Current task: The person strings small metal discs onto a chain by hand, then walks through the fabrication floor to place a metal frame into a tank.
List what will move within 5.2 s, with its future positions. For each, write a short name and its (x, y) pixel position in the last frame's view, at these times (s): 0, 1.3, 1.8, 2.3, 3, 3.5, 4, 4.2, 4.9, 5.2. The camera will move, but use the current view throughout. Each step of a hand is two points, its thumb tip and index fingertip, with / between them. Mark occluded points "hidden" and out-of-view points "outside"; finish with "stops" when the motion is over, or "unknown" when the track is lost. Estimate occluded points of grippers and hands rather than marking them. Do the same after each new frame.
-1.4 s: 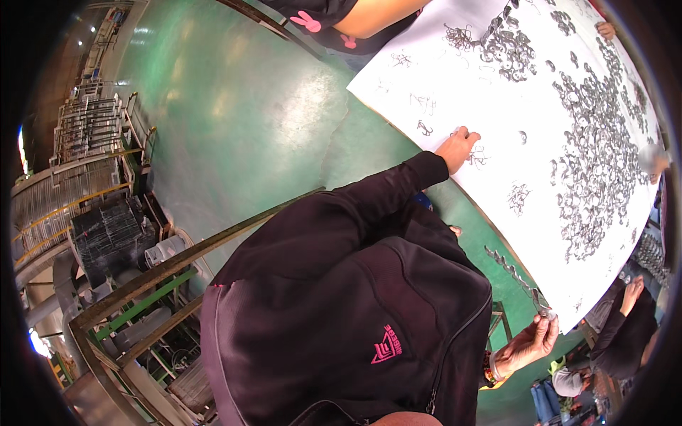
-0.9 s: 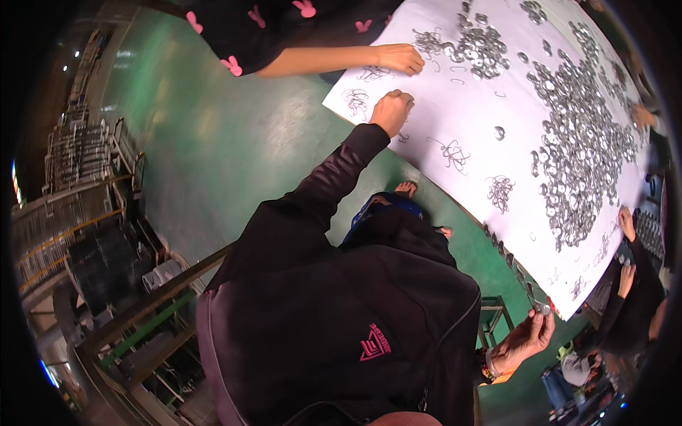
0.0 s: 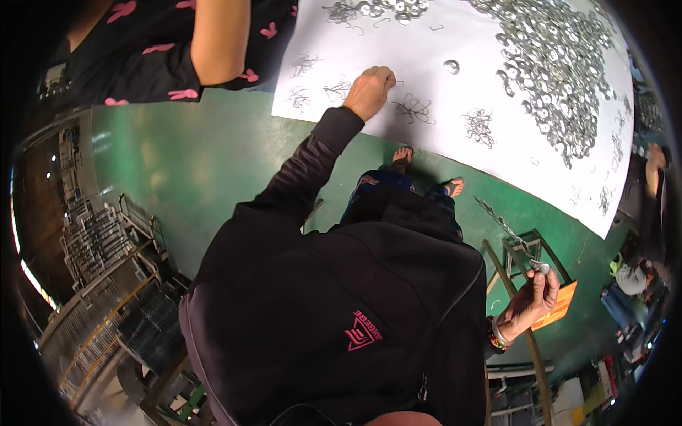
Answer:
chain of metal discs and wire hooks: (515, 236) (497, 224) (528, 236) (554, 250) (568, 258) (582, 280) (578, 294) (579, 295) (572, 294) (569, 296)
left hand: (387, 78)/(385, 76) (401, 28)/(398, 28) (525, 233)/(530, 230) (552, 243)/(556, 242) (568, 253)/(572, 250) (575, 276)/(583, 268) (566, 188)/(571, 188) (565, 185)/(567, 185) (557, 185)/(559, 183) (560, 199)/(563, 192)
right hand: (541, 274)/(548, 268) (515, 249)/(522, 241) (526, 241)/(534, 234) (573, 231)/(572, 221) (584, 212)/(589, 200) (587, 287)/(594, 282) (576, 306)/(583, 304) (576, 309)/(583, 307) (577, 313)/(581, 309) (582, 316)/(586, 310)

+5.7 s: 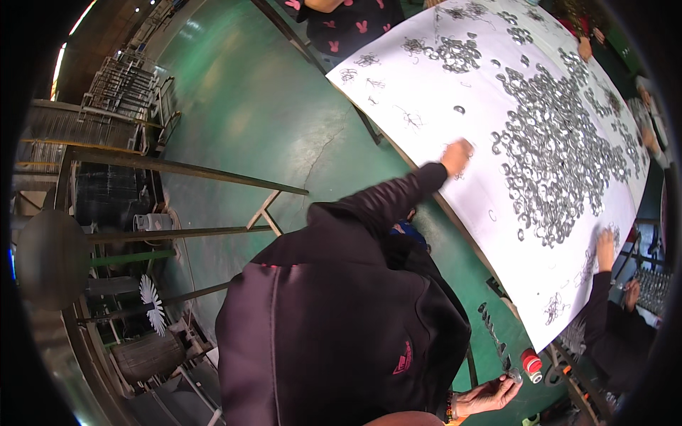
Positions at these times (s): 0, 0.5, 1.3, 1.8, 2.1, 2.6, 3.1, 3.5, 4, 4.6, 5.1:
chain of metal discs and wire hooks: (498, 343) (498, 320) (503, 353) (520, 357) (522, 355) (525, 361) (528, 355) (539, 343) (527, 310) (520, 302) (517, 317)
left hand: (465, 152)/(467, 149) (350, 57)/(344, 57) (566, 276)/(566, 280) (567, 276)/(570, 277) (571, 282)/(573, 280) (565, 305)/(565, 303) (539, 358)/(541, 356) (539, 341)/(542, 338) (535, 311)/(538, 307) (535, 300)/(535, 298) (514, 318)/(516, 316)
right hand: (512, 380)/(519, 375) (511, 365)/(520, 362) (497, 360)/(504, 361) (516, 363)/(523, 361) (516, 367)/(525, 365) (523, 370)/(530, 367) (534, 363)/(540, 362) (535, 346)/(542, 346) (533, 317)/(539, 312) (527, 313)/(535, 316) (529, 263)/(534, 257)

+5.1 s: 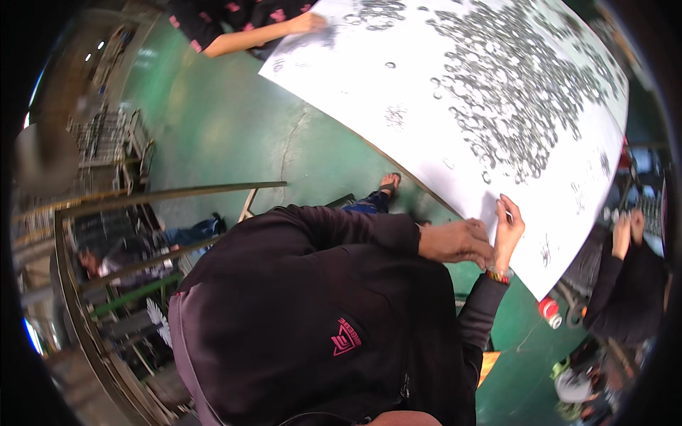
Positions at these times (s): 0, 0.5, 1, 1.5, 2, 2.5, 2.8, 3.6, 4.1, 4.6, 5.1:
chain of metal discs and wire hooks: (485, 266) (479, 235) (477, 204) (412, 187) (400, 191) (382, 196) (389, 194) (379, 170) (364, 192) (385, 187) (408, 179)
left hand: (482, 268)/(484, 265) (488, 231)/(490, 227) (467, 208)/(466, 195) (332, 53)/(331, 55) (332, 35)/(332, 34) (392, 91)/(396, 91) (381, 202)/(379, 195) (374, 159)/(372, 148) (364, 184)/(363, 183) (394, 184)/(397, 179) (394, 176)/(395, 160)
right hand: (499, 205)/(504, 197) (507, 200)/(515, 187) (492, 208)/(502, 197) (448, 214)/(455, 211) (431, 199)/(440, 189) (415, 193)/(421, 183) (400, 192)/(403, 183) (391, 168)/(393, 158) (480, 146)/(485, 145) (442, 154)/(450, 139) (422, 179)/(429, 168)

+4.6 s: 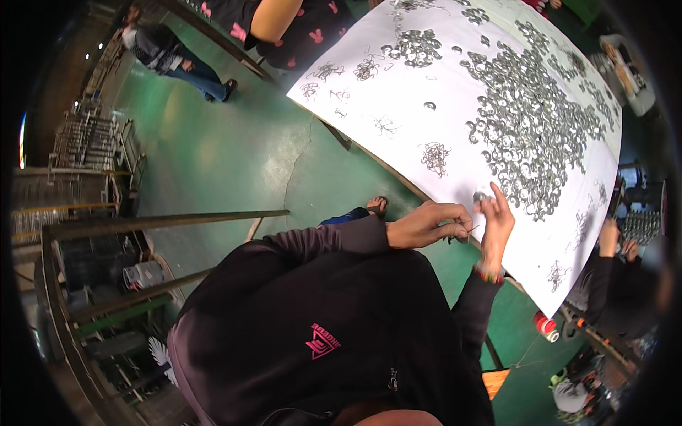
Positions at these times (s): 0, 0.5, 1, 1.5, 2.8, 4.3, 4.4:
chain of metal discs and wire hooks: (456, 237) (475, 230) (435, 220) (436, 224) (442, 232) (446, 226) (446, 226)
left hand: (465, 235)/(466, 230) (465, 227)/(464, 211) (393, 72)/(389, 72) (432, 84)/(433, 83) (394, 97)/(392, 95) (423, 105)/(422, 103) (430, 113)/(430, 112)
right hand: (487, 201)/(493, 187) (486, 230)/(492, 220) (463, 262)/(471, 259) (464, 263)/(475, 258) (472, 269)/(477, 268) (467, 247)/(475, 237) (468, 245)/(476, 235)

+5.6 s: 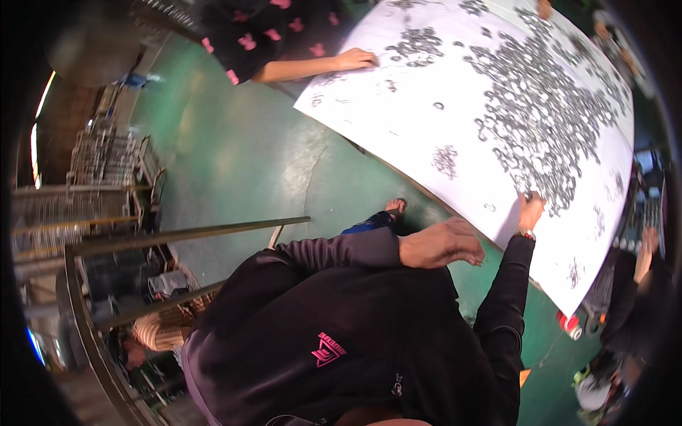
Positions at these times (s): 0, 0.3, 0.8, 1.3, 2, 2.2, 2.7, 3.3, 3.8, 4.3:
chain of metal discs and wire hooks: (470, 246) (476, 250) (497, 232) (450, 215) (458, 221) (461, 225) (463, 226) (481, 236) (479, 250) (495, 243)
left hand: (474, 266)/(476, 260) (477, 252)/(481, 249) (489, 235)/(491, 228) (419, 147)/(421, 138) (396, 79)/(396, 76) (404, 79)/(402, 78) (479, 164)/(481, 167) (490, 228)/(493, 221) (486, 248)/(489, 245) (501, 237)/(505, 235)
right hand: (524, 196)/(531, 190) (528, 200)/(533, 197) (509, 228)/(522, 213) (481, 229)/(489, 219) (483, 243)/(494, 233) (485, 247)/(496, 236) (488, 241)/(496, 232) (491, 240)/(496, 234) (526, 195)/(536, 201) (540, 211)/(547, 207)

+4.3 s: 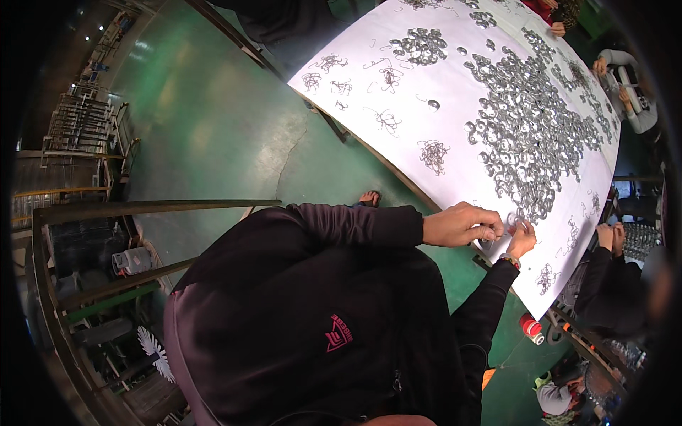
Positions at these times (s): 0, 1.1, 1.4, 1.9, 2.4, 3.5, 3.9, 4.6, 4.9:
chain of metal discs and wire hooks: (486, 241) (452, 210) (427, 199) (451, 213) (455, 229) hidden hidden (476, 221) (460, 213)
left hand: (493, 237)/(495, 235) (441, 194)/(445, 173) (375, 89)/(367, 87) (372, 90)/(373, 86) (365, 104)/(367, 102) (475, 249)/(477, 248) (468, 253)/(469, 249) (471, 224)/(469, 216) (437, 187)/(439, 162)
right hand: (519, 222)/(525, 220) (472, 219)/(479, 211) (466, 223)/(474, 213) (480, 239)/(490, 229) (489, 258)/(499, 249) (517, 248)/(512, 242) (504, 215)/(512, 218) (485, 230)/(488, 216) (477, 224)/(485, 215)

